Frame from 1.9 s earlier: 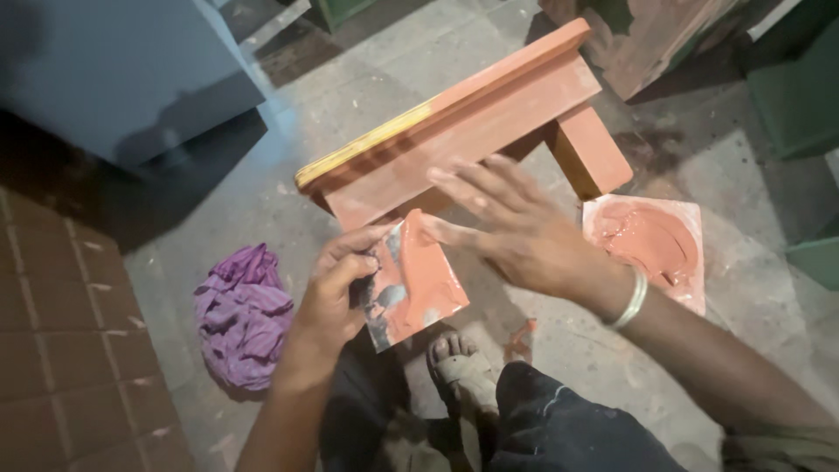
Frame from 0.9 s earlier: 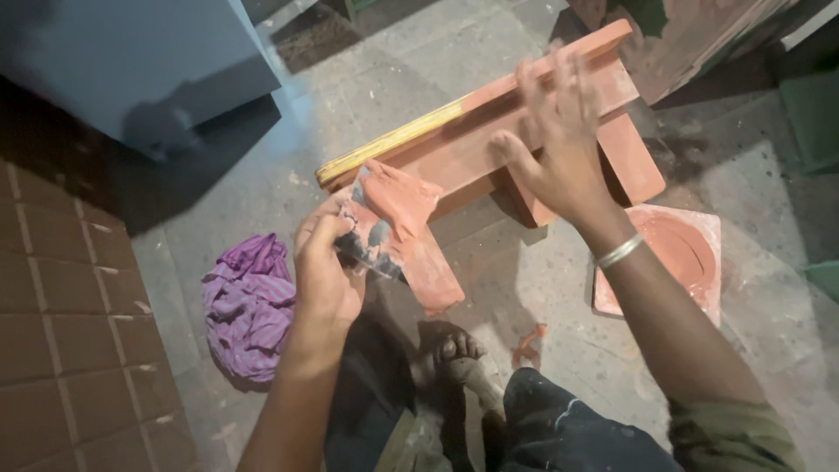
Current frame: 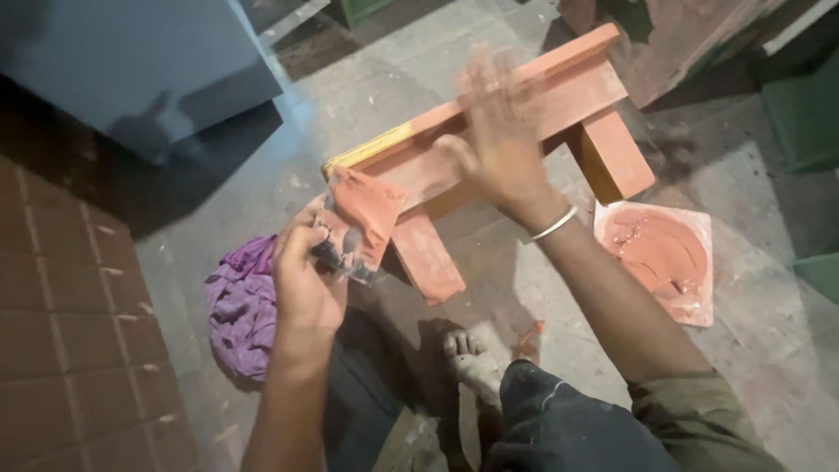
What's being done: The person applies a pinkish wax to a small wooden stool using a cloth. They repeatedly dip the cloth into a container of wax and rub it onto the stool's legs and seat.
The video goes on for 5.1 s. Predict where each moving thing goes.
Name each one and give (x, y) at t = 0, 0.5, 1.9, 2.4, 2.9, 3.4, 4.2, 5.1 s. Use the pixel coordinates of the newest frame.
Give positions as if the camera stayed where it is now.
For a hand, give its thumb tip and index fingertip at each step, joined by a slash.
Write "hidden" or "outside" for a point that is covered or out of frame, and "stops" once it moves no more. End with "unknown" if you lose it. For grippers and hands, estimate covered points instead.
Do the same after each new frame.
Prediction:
flat metal putty scraper: (359, 223) (324, 259) (343, 238) (321, 245) (296, 259) (369, 305) (322, 254) (330, 285)
left hand: (320, 229)/(339, 187) (289, 265)/(304, 229) (305, 249)/(320, 218) (287, 259)/(299, 232) (265, 270)/(273, 251) (324, 288)/(349, 263) (283, 263)/(299, 228) (293, 272)/(308, 239)
right hand: (432, 155)/(457, 76) (481, 123)/(514, 55) (443, 193)/(428, 149) (425, 174)/(449, 102) (349, 230)/(316, 174) (425, 287)/(355, 273) (356, 235)/(359, 150) (391, 273)/(317, 254)

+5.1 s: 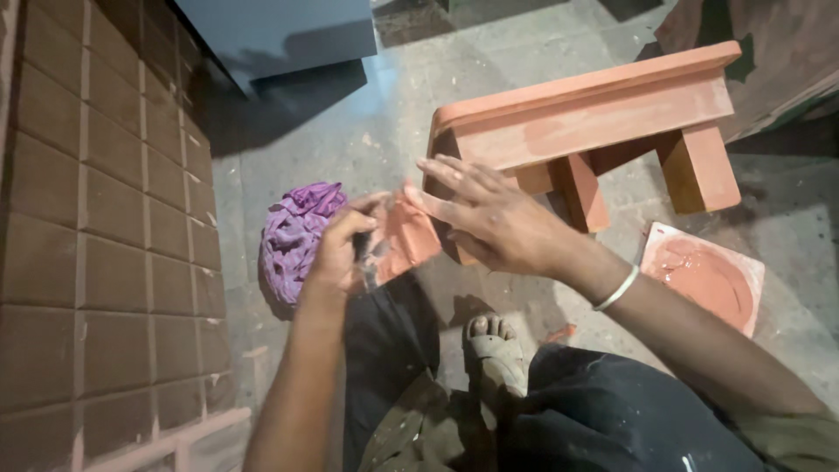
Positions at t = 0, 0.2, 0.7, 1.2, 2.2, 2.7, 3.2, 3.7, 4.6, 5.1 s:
small wooden stool: (590, 128) (590, 128) (590, 128) (590, 128) (590, 128) (590, 128) (499, 149) (531, 161) (692, 160) (592, 165)
flat metal putty scraper: (397, 239) (399, 228) (454, 235) (472, 237) (530, 257) (673, 244) (714, 302) (754, 340) (725, 353) (746, 328)
left hand: (369, 218)/(388, 192) (368, 221)/(387, 193) (422, 219)/(447, 195) (439, 221)/(462, 200) (493, 238)/(518, 214) (425, 213)/(386, 175) (369, 236)/(360, 207) (339, 221)/(334, 207) (592, 180)/(631, 96) (605, 194)/(612, 100)
right hand: (467, 228)/(413, 190) (484, 181)/(445, 135) (596, 135)/(578, 100) (731, 94)/(739, 53) (580, 294)/(578, 251) (675, 263)/(660, 259) (719, 307)/(720, 303) (725, 347)/(717, 333) (734, 349)/(728, 343) (727, 339)/(722, 333)

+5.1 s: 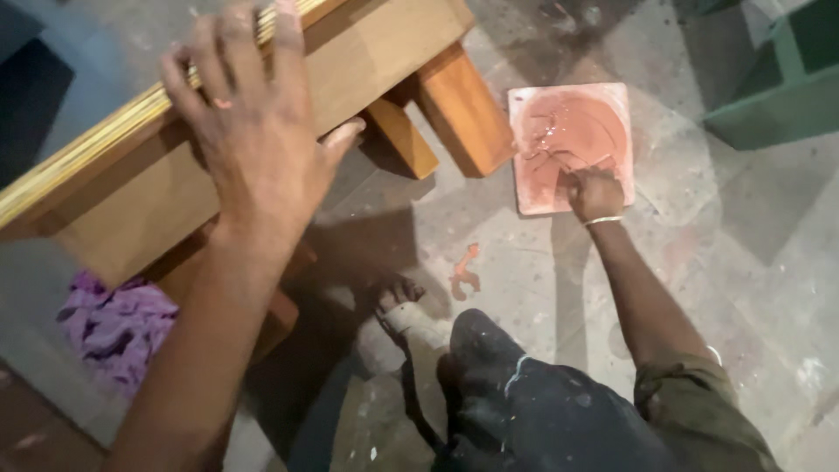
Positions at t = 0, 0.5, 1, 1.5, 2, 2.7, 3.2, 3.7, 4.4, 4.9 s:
small wooden stool: (262, 144) (221, 160) (234, 137) (239, 128) (239, 126) (236, 128) (231, 127) (249, 135) (242, 129) (243, 131)
flat metal putty scraper: (586, 170) (593, 43) (420, 54) (453, 44) outside (492, 10) (469, 36) (456, 11) (500, 37) (451, 43)
left hand: (356, 131)/outside (262, 110)/(174, 26) (289, 47)/outside (287, 40)/outside (300, 47)/outside (307, 46)/outside (311, 50)/outside (316, 54)/outside stops
right hand: (573, 187)/(568, 183) (604, 75)/(593, 36) (458, 99)/(426, 66) (491, 47)/(449, 29) (464, 1)/outside (532, 42)/outside (525, 39)/(473, 6) (492, 21)/(450, 2) (517, 72)/(505, 16) (505, 60)/(454, 30)

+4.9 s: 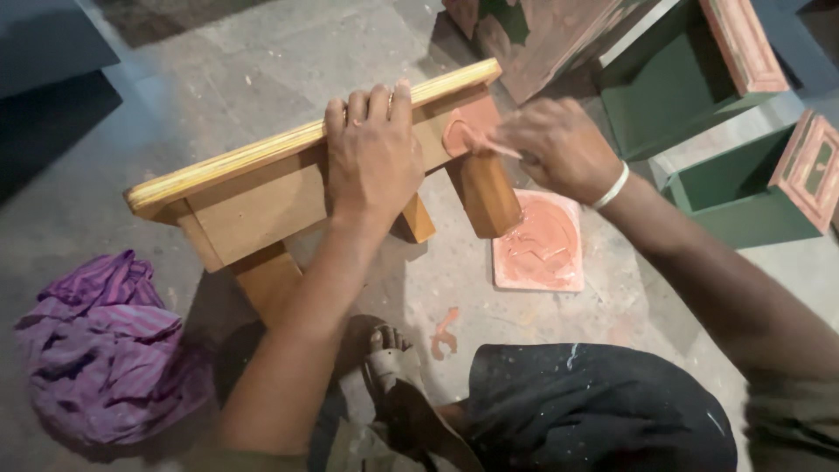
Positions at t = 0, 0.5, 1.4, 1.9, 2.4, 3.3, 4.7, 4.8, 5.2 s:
small wooden stool: (341, 173) (341, 170) (357, 159) (378, 152) (357, 142) (332, 160) (332, 157) stops
flat metal putty scraper: (490, 142) (470, 164) (424, 146) (309, 180) (356, 136) (225, 243) (354, 127) (290, 159) (236, 152)
left hand: (410, 132)/(400, 81) (400, 120)/(400, 83) (326, 110)/(344, 93) (253, 115)/(260, 110) (171, 75)/(232, 100) (98, 75)/(212, 113) (106, 71)/(206, 108) (95, 63)/(207, 105) (99, 80)/(211, 114)
right hand: (524, 156)/(495, 134) (489, 172)/(475, 156) (436, 130)/(430, 101) (327, 207)/(309, 170) (369, 147)/(368, 126) (254, 232)/(220, 219) (358, 136)/(373, 129) (300, 167)/(293, 152) (276, 174)/(236, 145)

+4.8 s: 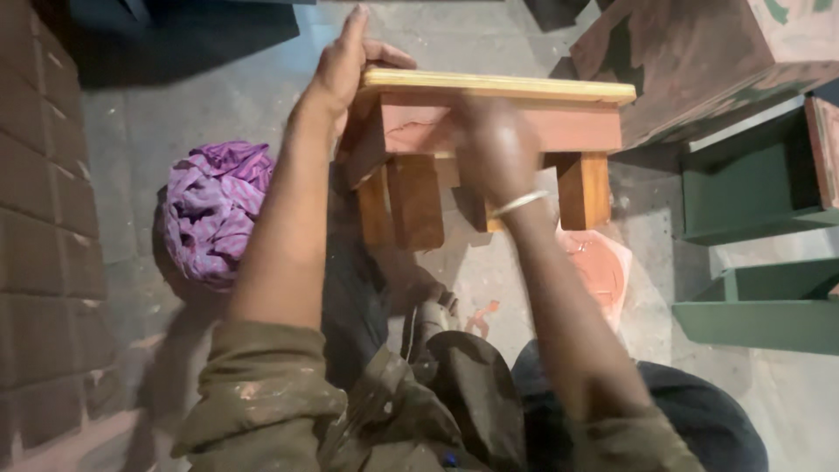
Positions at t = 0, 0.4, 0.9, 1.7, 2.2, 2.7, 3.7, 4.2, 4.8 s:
small wooden stool: (488, 134) (484, 133) (481, 159) (481, 129) (488, 137) (484, 135) (501, 129) (457, 136) (458, 141)
flat metal putty scraper: (452, 125) (436, 97) (388, 131) (443, 224) (422, 263) (394, 237) (474, 223) (595, 177) (587, 186)
left hand: (358, 8)/(406, 65) (356, 19)/(407, 72) (365, 12)/(409, 71) (406, 11)/(393, 51) (418, 50)/(403, 73) (417, 47)/(403, 67) (430, 64)/(414, 62) (508, 111)/(512, 71) (512, 123)/(513, 77)
right hand: (458, 133)/(456, 120) (455, 124)/(439, 91) (389, 144)/(391, 119) (465, 235)/(456, 198) (436, 256)/(423, 240) (412, 237)/(400, 220) (508, 236)/(480, 215) (613, 199)/(601, 164) (603, 206)/(593, 184)

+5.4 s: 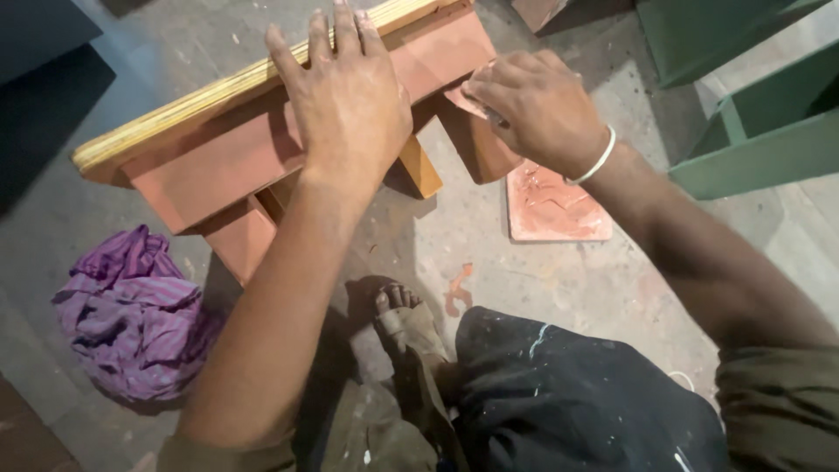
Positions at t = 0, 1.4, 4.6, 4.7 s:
small wooden stool: (315, 125) (394, 97) hidden (353, 107)
flat metal putty scraper: (469, 102) (541, 187) (397, 163) (405, 140)
left hand: (384, 81)/(351, 10) (392, 123)/(377, 43) unknown
right hand: (491, 117)/(475, 90) (541, 187)/(543, 188) (401, 171)/(397, 152) (395, 166)/(405, 141)

